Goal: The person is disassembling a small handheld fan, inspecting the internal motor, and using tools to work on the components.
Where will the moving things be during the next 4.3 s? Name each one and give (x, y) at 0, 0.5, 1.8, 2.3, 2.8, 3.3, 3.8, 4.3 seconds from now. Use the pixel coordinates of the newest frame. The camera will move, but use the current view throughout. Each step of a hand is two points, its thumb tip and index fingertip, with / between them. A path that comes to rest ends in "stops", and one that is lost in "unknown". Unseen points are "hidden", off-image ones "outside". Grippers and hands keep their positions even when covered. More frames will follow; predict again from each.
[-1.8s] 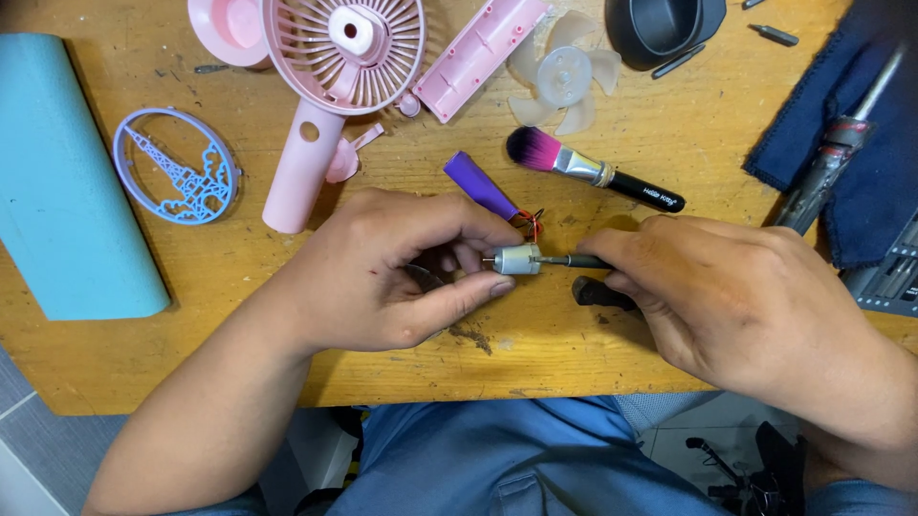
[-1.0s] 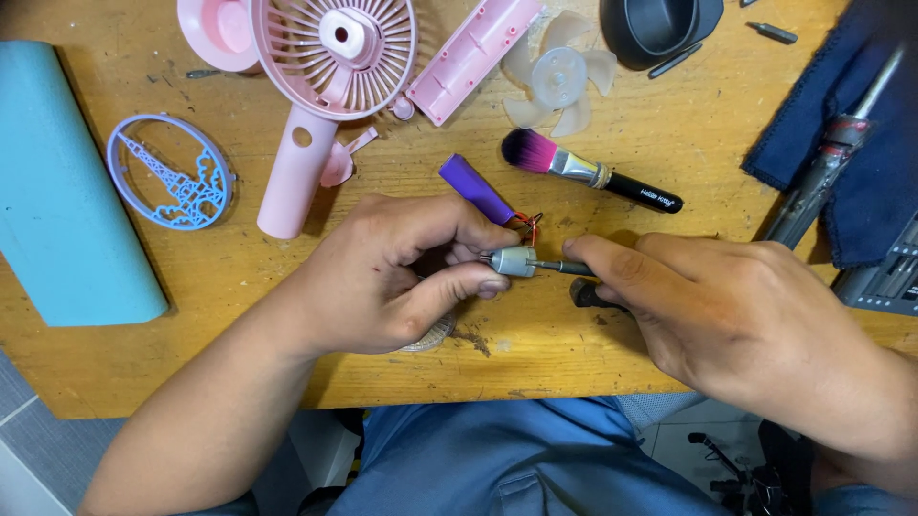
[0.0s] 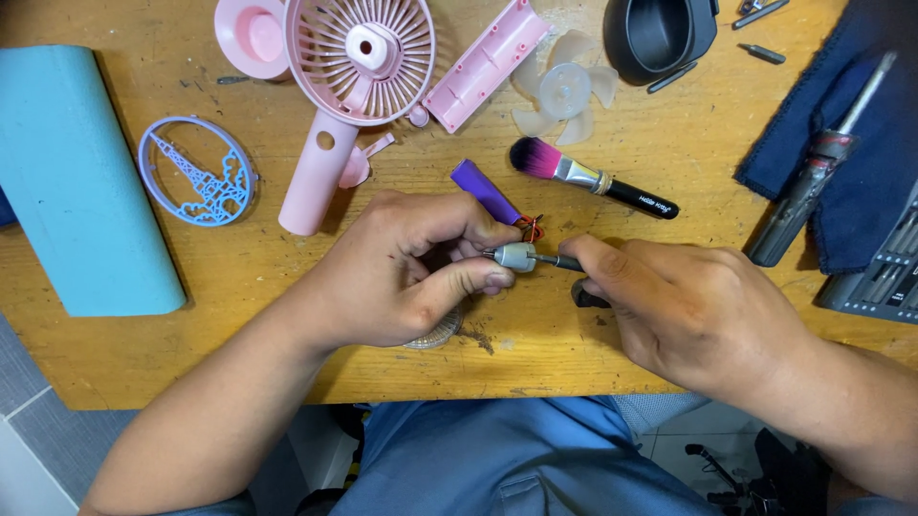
small grey motor with wires: (516, 257) (513, 255) (494, 260) (491, 237) (490, 201) (494, 204) (489, 204) (520, 220)
dark grey precision screwdriver: (568, 262) (566, 261) (592, 264) (594, 250) (573, 236) (565, 231) (607, 236) (596, 270)
purple cylindrical battery: (486, 192) (486, 192) (465, 163) (462, 163) (463, 149) (461, 149) (465, 150) (459, 142)
left hand: (500, 282)/(500, 261) (498, 280)/(501, 260) (483, 280)/(483, 241) (480, 275)/(488, 230) (471, 229)/(489, 213) (475, 227)/(491, 220) (455, 199)/(494, 212) (486, 230)/(519, 222)
right hand: (610, 296)/(579, 242) (608, 291)/(576, 242) (623, 304)/(611, 237) (631, 276)/(622, 224) (622, 275)/(606, 222) (618, 269)/(595, 218) (619, 249)/(621, 202) (516, 283)/(594, 197)

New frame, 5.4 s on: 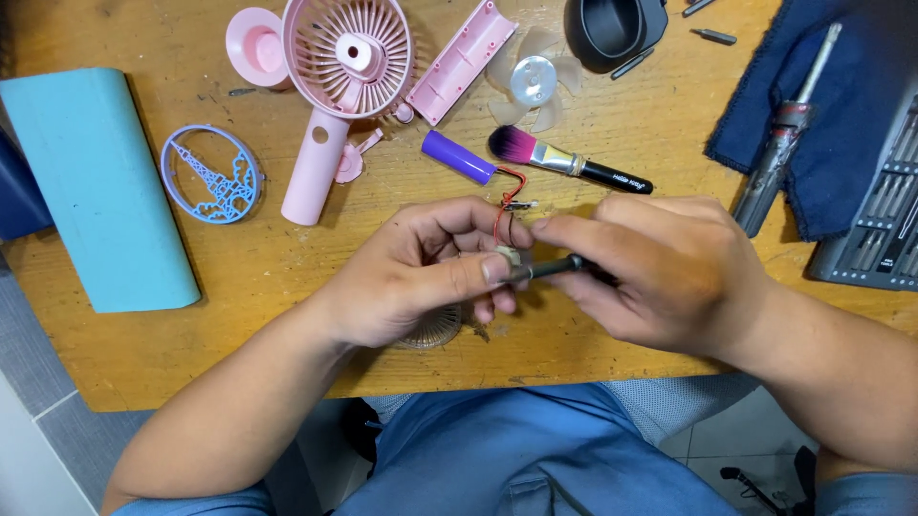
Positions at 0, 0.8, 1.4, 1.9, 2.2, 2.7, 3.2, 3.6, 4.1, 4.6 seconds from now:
small grey motor with wires: (508, 259) (499, 226) (503, 225) (505, 228) (506, 230) (507, 231) (508, 234) (507, 233) (508, 234) (501, 239)
dark grey precision screwdriver: (567, 265) (733, 263) (704, 296) (704, 298) (703, 302) (691, 323) (672, 352) (658, 360) (643, 381) (730, 321)
left hand: (500, 263)/(521, 250) (494, 257)/(510, 200) (498, 258)/(514, 198) (500, 260)/(516, 200) (503, 263)/(519, 205) (501, 264)/(522, 206) (505, 266)/(524, 214) (506, 267)/(526, 215) (505, 265)/(525, 216) (475, 250)/(516, 219)
right hand: (560, 277)/(545, 236) (659, 283)/(639, 234) (617, 283)/(608, 247) (616, 287)/(603, 252) (626, 281)/(611, 254) (615, 301)/(596, 267) (594, 319)/(577, 283) (583, 311)/(577, 287) (571, 325)/(578, 296) (640, 297)/(644, 265)

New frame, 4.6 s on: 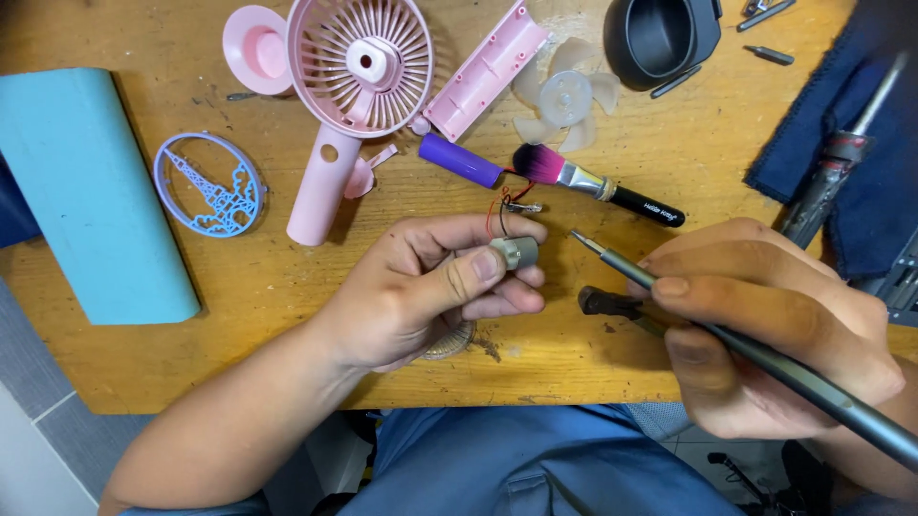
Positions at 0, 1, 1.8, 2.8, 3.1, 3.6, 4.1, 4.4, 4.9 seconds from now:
small grey motor with wires: (515, 254) (489, 208) (488, 226) (499, 244) (495, 240) (493, 233) stops
dark grey precision screwdriver: (760, 355) (625, 305) (607, 306) (595, 310) (592, 308) (587, 300) stops
purple cylindrical battery: (460, 161) (374, 144) (385, 157) (396, 165) stops
left hand: (487, 266)/(531, 230) (495, 258)/(484, 175) (497, 262)/(488, 191) (507, 261)/(507, 213) (504, 252)/(497, 206) (499, 247)/(491, 200) stops
right hand: (661, 320)/(668, 290) (632, 351)/(614, 263) (622, 346)/(585, 274) (595, 344)/(574, 290) (587, 333)/(569, 289) (579, 328)/(557, 282) (574, 324)/(557, 286) stops

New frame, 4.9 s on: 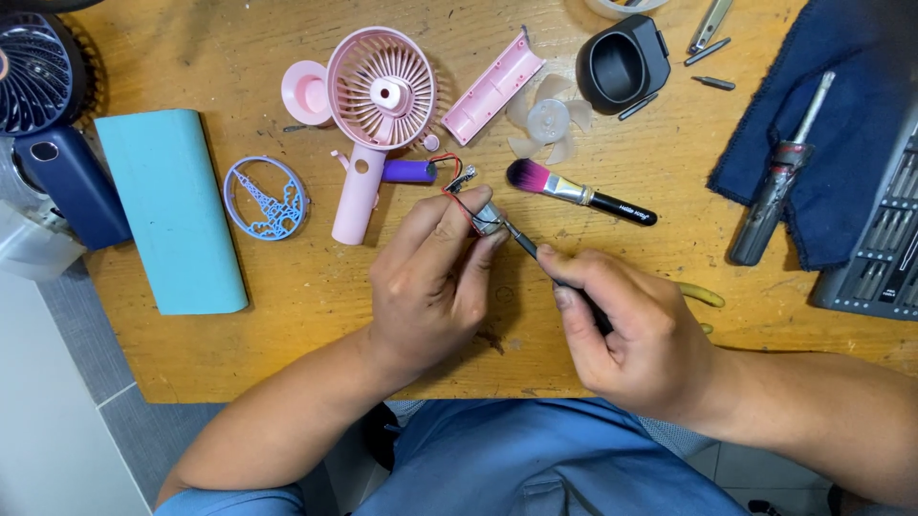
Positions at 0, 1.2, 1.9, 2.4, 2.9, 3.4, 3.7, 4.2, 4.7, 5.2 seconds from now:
dark grey precision screwdriver: (565, 282) (532, 241) (537, 236) (607, 264) (660, 255) (720, 281) (713, 273) (741, 240) (622, 284) (648, 145)
left hand: (492, 234)/(484, 188) (497, 234)/(490, 187) (497, 238)/(490, 198) (496, 233)/(492, 189) (488, 235)/(500, 181) (483, 233)/(505, 178) (477, 233)/(505, 181) (461, 193)/(516, 204) (451, 205)/(504, 194) (466, 220)/(515, 204)
right hand: (561, 299)/(541, 264) (583, 298)/(551, 256) (582, 289)/(559, 259) (611, 289)/(577, 245) (711, 281)/(649, 287) (646, 286)/(638, 238) (649, 272)/(643, 238) (674, 247)/(674, 200) (585, 281)/(589, 246) (650, 217)/(646, 200)

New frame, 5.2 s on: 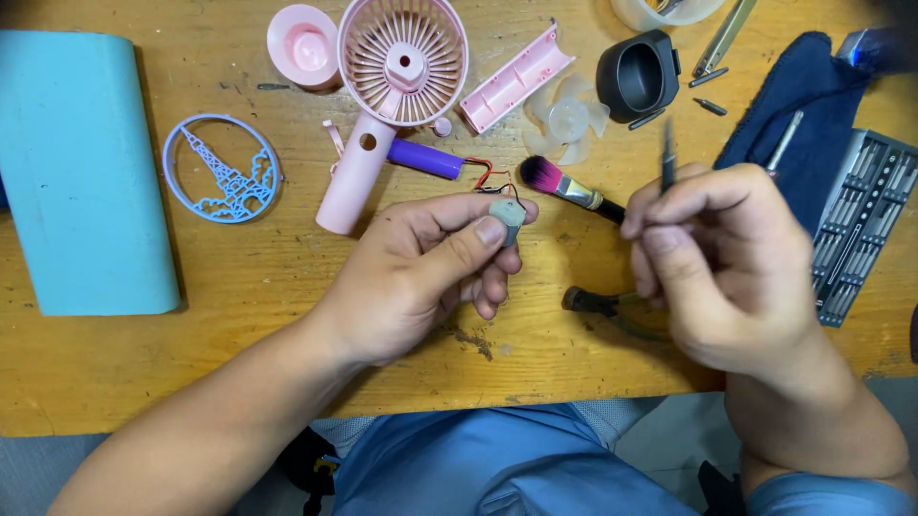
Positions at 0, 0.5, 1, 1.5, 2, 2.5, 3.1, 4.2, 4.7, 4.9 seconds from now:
small grey motor with wires: (505, 221) (513, 224) (519, 231) (518, 230) (517, 236) (517, 237) (519, 241) (536, 251) (532, 240) (538, 242)
dark grey precision screwdriver: (667, 172) (560, 246) (572, 254) (538, 236) hidden hidden hidden (574, 269) (559, 252) (559, 252)
purple cylindrical battery: (426, 159) (425, 157) (426, 159) (426, 159) (426, 159) (426, 159) (426, 159) (488, 179) stops
left hand: (490, 230)/(532, 218) (501, 236)/(523, 242) (519, 254)/(534, 260) (520, 250)/(538, 243) (522, 253)/(536, 256) (519, 257)/(533, 260) (520, 259)/(534, 261) (531, 262)/(560, 253) (524, 256)/(548, 247) (531, 261)/(554, 252)
right hand: (662, 239)/(664, 222) (592, 282)/(569, 230) (583, 282)/(564, 232) (537, 242)/(558, 229) (535, 233)/(551, 229) (536, 234)/(552, 232) (538, 237)/(555, 241) (581, 264)/(586, 224) (576, 257)/(566, 210) (569, 255)/(570, 210)

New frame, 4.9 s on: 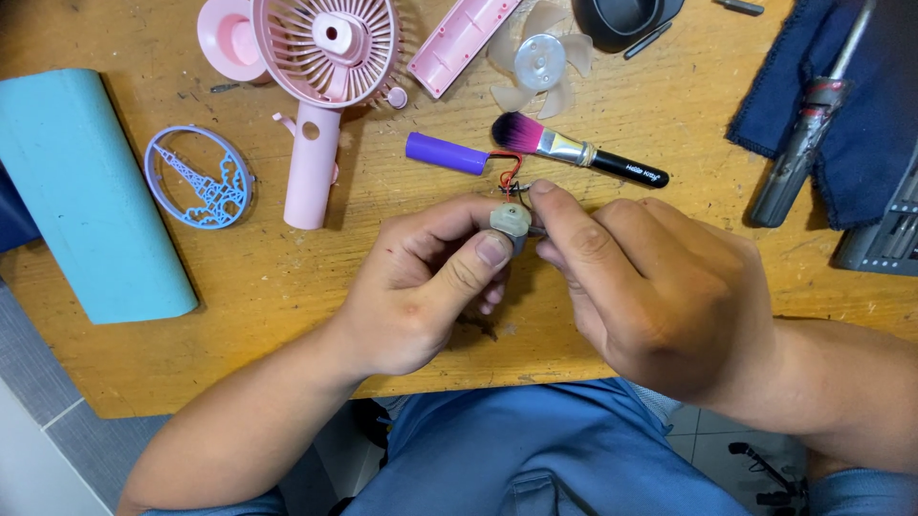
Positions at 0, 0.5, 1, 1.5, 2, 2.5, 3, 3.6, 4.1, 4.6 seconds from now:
dark grey precision screwdriver: (538, 232) (633, 244) (754, 259) (740, 266) (733, 271) (735, 271) hidden hidden (744, 288) (737, 289)
left hand: (500, 248)/(532, 233) (512, 255)/(527, 246) (510, 257)/(528, 241) (507, 252)/(526, 236) (506, 253)/(521, 252) (505, 255)/(522, 251) (508, 263)/(529, 250) stops
right hand: (553, 233)/(545, 183) (530, 236)/(557, 209) (527, 222)/(550, 215) (534, 213)/(558, 217) (529, 219)/(553, 221) (529, 222)/(553, 219) (534, 241)/(550, 217) (532, 237)/(551, 206) (536, 229)/(552, 212) (539, 221)/(559, 229)

